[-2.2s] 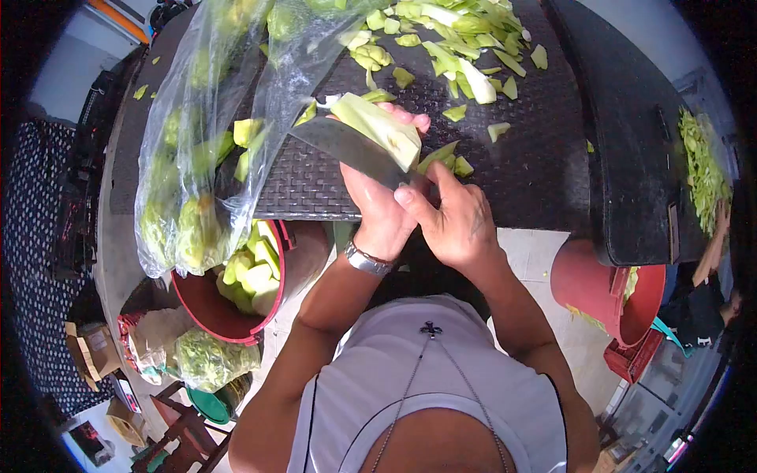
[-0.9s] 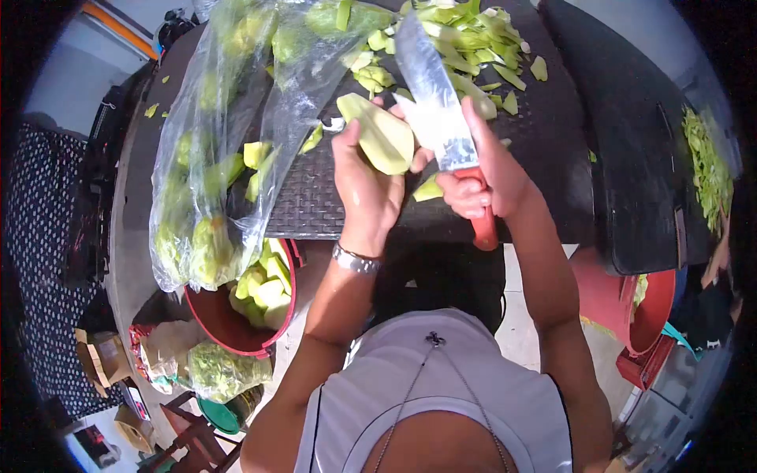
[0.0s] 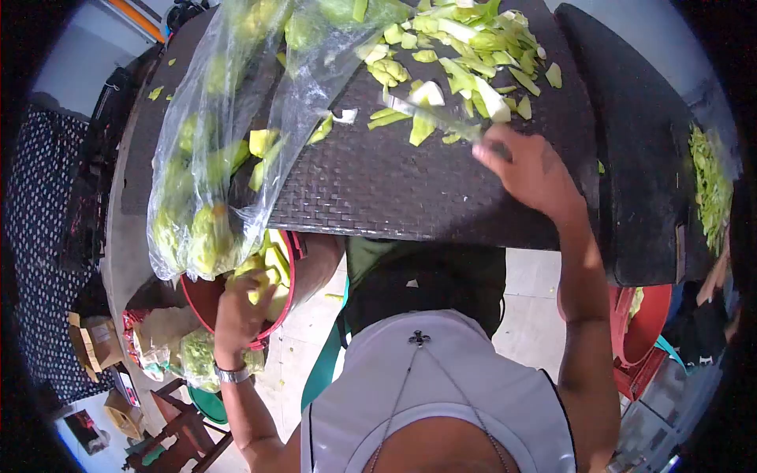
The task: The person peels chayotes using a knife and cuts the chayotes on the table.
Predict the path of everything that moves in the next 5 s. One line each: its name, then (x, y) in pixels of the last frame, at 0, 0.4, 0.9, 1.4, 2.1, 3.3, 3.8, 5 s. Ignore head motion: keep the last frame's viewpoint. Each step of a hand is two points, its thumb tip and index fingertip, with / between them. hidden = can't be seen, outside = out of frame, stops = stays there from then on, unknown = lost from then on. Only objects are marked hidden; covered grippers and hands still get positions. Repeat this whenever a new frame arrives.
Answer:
large knife with red handle: (444, 121) (441, 108) (491, 114) (470, 67) (492, 48) (525, 62) (551, 38) (464, 52)
whole green chayote: (225, 161) (225, 161) hidden hidden (232, 131) (303, 72) (458, 51) (431, 53)
left hand: (276, 295)/(264, 275) (327, 278)/(317, 243) (255, 150)/(256, 134) (227, 163)/(228, 147) (237, 127)/(221, 103) (277, 31)/(303, 39) (493, 98)/(476, 45) (440, 84)/(425, 47)
right hand: (480, 156)/(497, 143) (465, 115)/(481, 111) (531, 128)/(545, 130) (493, 87)/(506, 91) (509, 77)/(514, 96) (531, 82)/(526, 92) (527, 71)/(538, 68) (486, 85)/(507, 97)

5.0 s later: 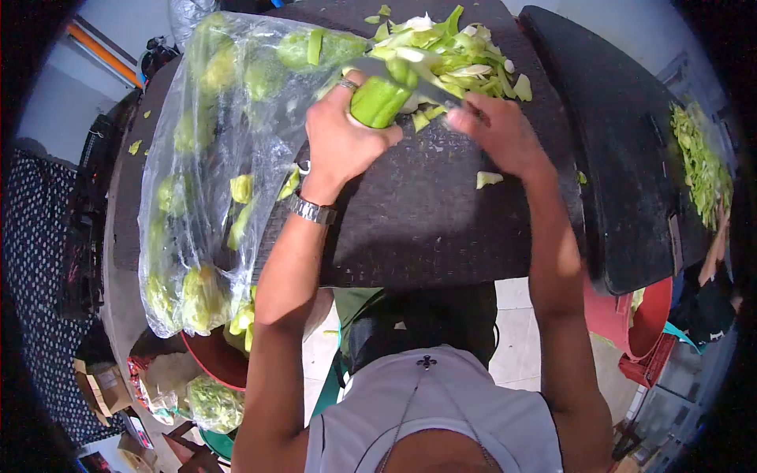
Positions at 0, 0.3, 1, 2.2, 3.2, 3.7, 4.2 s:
large knife with red handle: (420, 86) (441, 61) (440, 57) (391, 112) (426, 102) (448, 64) (406, 111)
whole green chayote: (382, 97) (368, 120) (385, 110) (404, 109) (412, 124) (393, 99) (408, 108)
left hand: (397, 127)/(377, 89) (353, 73)/(377, 83) (397, 118)/(403, 94) (414, 145)/(394, 88) (414, 148)/(407, 89) (415, 140)/(384, 82) (414, 150)/(394, 92)
right hand: (445, 120)/(472, 125) (468, 91)/(484, 116) (463, 95)/(484, 113) (431, 137)/(461, 130) (458, 127)/(477, 125) (478, 96)/(494, 116) (437, 134)/(470, 128)

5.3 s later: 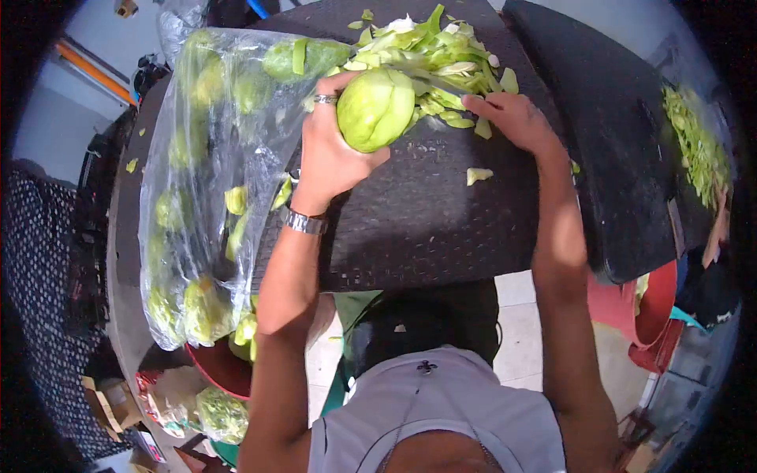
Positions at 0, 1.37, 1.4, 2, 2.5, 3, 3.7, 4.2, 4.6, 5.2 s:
large knife with red handle: (435, 82) (346, 172) (346, 171) (376, 136) (365, 130) (397, 70) (392, 89) (360, 127) (443, 49) (352, 145)
whole green chayote: (375, 109) (362, 116) (361, 116) (342, 110) (352, 106) (350, 111) (368, 118) (377, 104) (383, 118) (376, 101)
left hand: (386, 139)/(358, 78) (333, 88)/(378, 84) (333, 89)/(378, 84) (314, 88)/(347, 82) (325, 85)/(354, 80) (317, 97)/(349, 84) (345, 94)/(382, 95) (350, 96)/(378, 96) (355, 95)/(396, 97) (343, 96)/(381, 90)
right hand: (466, 100)/(487, 115) (382, 188)/(415, 151) (381, 189)/(415, 151) (409, 155)/(452, 131) (404, 145)/(442, 126) (423, 107)/(453, 116) (426, 113)/(462, 106) (399, 150)/(432, 135) (466, 80)/(493, 91) (390, 158)/(427, 141)

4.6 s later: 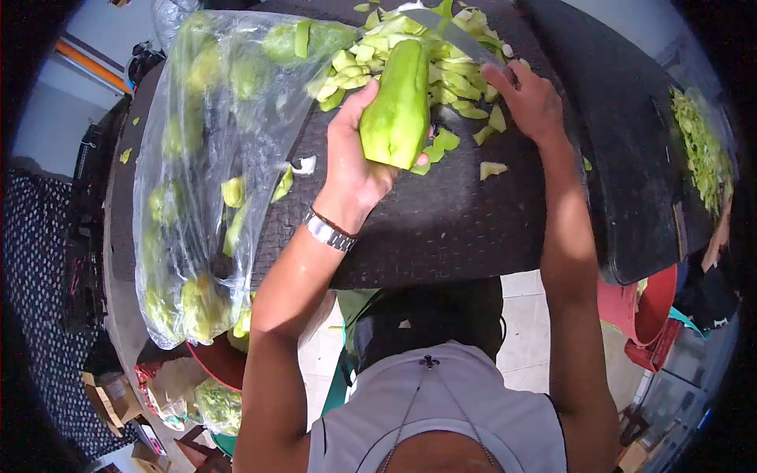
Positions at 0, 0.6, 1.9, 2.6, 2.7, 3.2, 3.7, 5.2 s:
large knife with red handle: (459, 38) (361, 136) (356, 149) (351, 164) (354, 164) (407, 77) (363, 129) (447, 43)
whole green chayote: (396, 109) (388, 90) (370, 95) (375, 104) (375, 103) (378, 108) (383, 84) (391, 107)
left hand: (366, 82)/(410, 86) (352, 83)/(394, 78) (335, 89)/(382, 72) (339, 82)/(388, 74) (343, 75)/(386, 71) (347, 74)/(383, 74) (342, 84)/(374, 74) (361, 77)/(405, 81)
right hand: (482, 72)/(509, 85) (403, 152)/(442, 135) (388, 174)/(428, 145) (385, 191)/(419, 144) (390, 187)/(425, 144) (436, 112)/(465, 111) (410, 151)/(445, 130) (477, 78)/(506, 86)

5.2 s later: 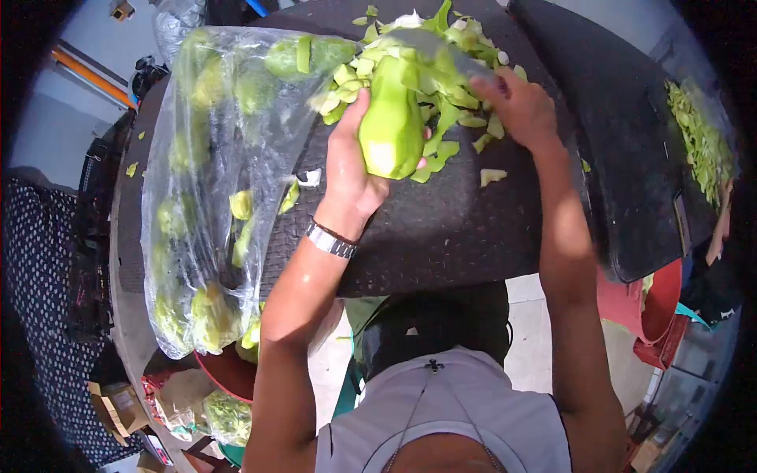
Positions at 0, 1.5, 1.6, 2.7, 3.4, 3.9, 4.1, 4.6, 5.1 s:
large knife with red handle: (444, 54) (347, 152) (350, 155) (434, 55) (445, 50) (346, 162) (356, 158) (358, 158) (383, 118)
whole green chayote: (392, 119) (372, 108) (374, 106) (387, 113) (385, 114) (371, 110) (373, 109) (372, 103) (353, 108)
left hand: (361, 91)/(404, 94) (341, 96)/(383, 91) (343, 95)/(387, 91) (353, 87)/(393, 85) (345, 89)/(397, 83) (337, 95)/(380, 87) (340, 94)/(378, 88) (336, 93)/(374, 86) (321, 92)/(357, 87)
right hand: (473, 87)/(502, 93) (388, 179)/(426, 156) (395, 172)/(429, 151) (459, 88)/(483, 98) (472, 84)/(496, 97) (394, 182)/(426, 152) (393, 179)/(430, 146) (400, 172)/(434, 147) (422, 142)/(464, 129)

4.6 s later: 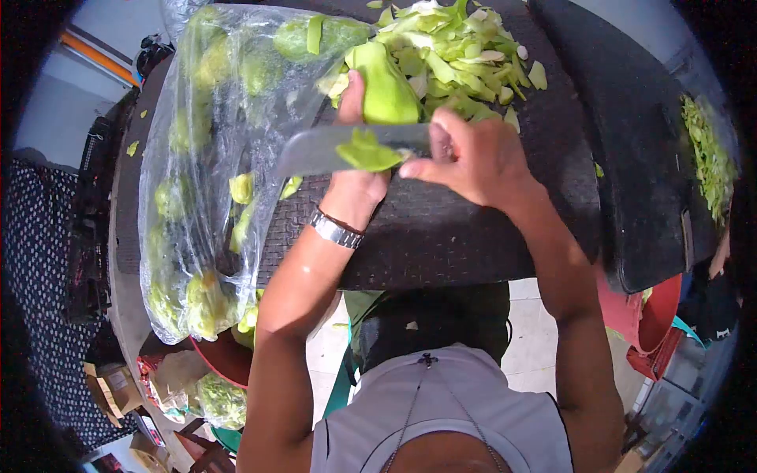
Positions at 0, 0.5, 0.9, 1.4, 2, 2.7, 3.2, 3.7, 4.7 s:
large knife with red handle: (367, 145) (396, 105) (433, 99) (396, 100) (473, 32) (383, 104) (364, 138) (442, 69) (366, 146)
whole green chayote: (386, 89) (365, 92) (383, 97) (400, 104) (405, 104) (397, 105) (399, 91) (408, 112) (389, 92)
left hand: (347, 75)/(388, 71) (331, 73)/(370, 71) (348, 72)/(388, 73) (370, 86)/(404, 80) (360, 66)/(417, 67) (369, 79)/(407, 81) (363, 73)/(404, 71) (374, 73)/(426, 88) (352, 78)/(395, 77)
right hand: (411, 163)/(449, 140) (436, 133)/(480, 123) (468, 122)/(494, 124) (441, 132)/(475, 119) (497, 71)/(520, 89) (426, 135)/(469, 119) (423, 158)/(461, 132) (475, 101)/(506, 97) (411, 163)/(448, 139)

